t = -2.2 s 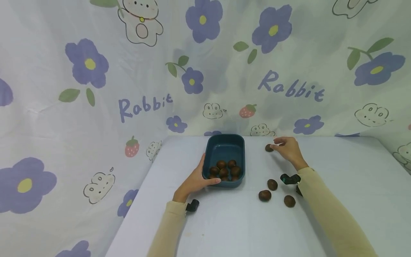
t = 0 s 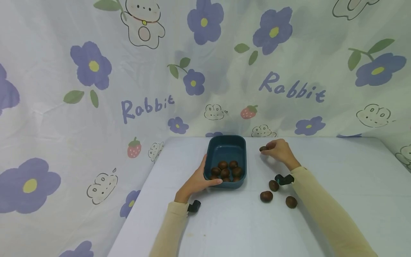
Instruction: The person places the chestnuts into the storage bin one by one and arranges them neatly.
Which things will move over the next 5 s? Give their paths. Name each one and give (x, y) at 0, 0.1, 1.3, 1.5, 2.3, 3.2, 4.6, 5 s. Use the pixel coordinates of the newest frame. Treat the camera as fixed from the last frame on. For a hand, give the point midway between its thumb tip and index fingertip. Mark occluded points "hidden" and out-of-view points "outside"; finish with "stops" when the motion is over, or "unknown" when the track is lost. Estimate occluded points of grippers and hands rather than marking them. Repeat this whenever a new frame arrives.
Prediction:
brown chestnut: (263, 149) (262, 148) (249, 149) (246, 149) (239, 154) (237, 160) stops
right hand: (259, 150) (258, 150) (243, 150) (240, 151) (233, 157) (230, 163) stops

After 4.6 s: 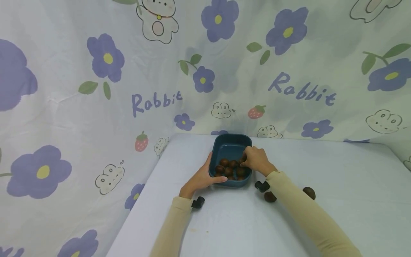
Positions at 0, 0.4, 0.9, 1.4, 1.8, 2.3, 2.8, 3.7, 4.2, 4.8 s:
right hand: (235, 165) (235, 165) (235, 165) (240, 156) (259, 157) (270, 167) (271, 176) (272, 189) (272, 183) (268, 186)

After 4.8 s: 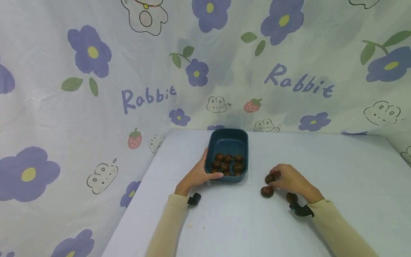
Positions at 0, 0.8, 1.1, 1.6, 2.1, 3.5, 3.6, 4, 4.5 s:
brown chestnut: (270, 179) (261, 164) (254, 160) (240, 160) (234, 164) (231, 167) stops
right hand: (264, 182) (256, 167) (248, 163) (234, 163) (228, 167) (224, 171) (225, 171) (225, 169) (240, 157)

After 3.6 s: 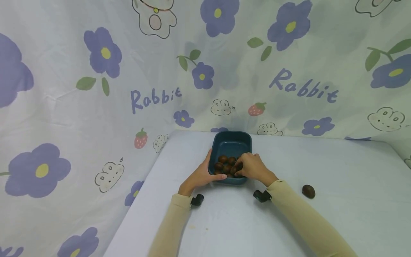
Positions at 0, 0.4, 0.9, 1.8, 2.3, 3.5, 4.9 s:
brown chestnut: (308, 191) (308, 191) (308, 191) (308, 191) (308, 191) (308, 189) (271, 151)
right hand: (228, 172) (228, 170) (244, 159) (295, 169) (303, 182) (302, 191) (264, 153)

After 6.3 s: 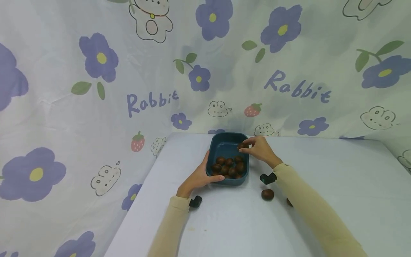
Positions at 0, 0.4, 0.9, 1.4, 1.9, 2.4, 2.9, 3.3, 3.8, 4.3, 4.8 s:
brown chestnut: (243, 147) (240, 150) (239, 151) (239, 152) (238, 152) stops
right hand: (235, 147) (232, 150) (232, 152) (231, 154) (230, 155) (232, 150) (254, 146) (278, 159) (289, 183) (287, 198) (285, 204)

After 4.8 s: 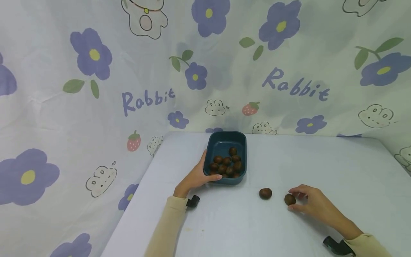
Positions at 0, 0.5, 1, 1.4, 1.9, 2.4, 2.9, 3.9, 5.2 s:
brown chestnut: (290, 199) (289, 195) (280, 181) (267, 169) (254, 158) (242, 155) (236, 156) (232, 162) (230, 164)
right hand: (283, 203) (283, 199) (274, 184) (262, 172) (249, 160) (238, 156) (230, 158) (225, 164) (234, 156)

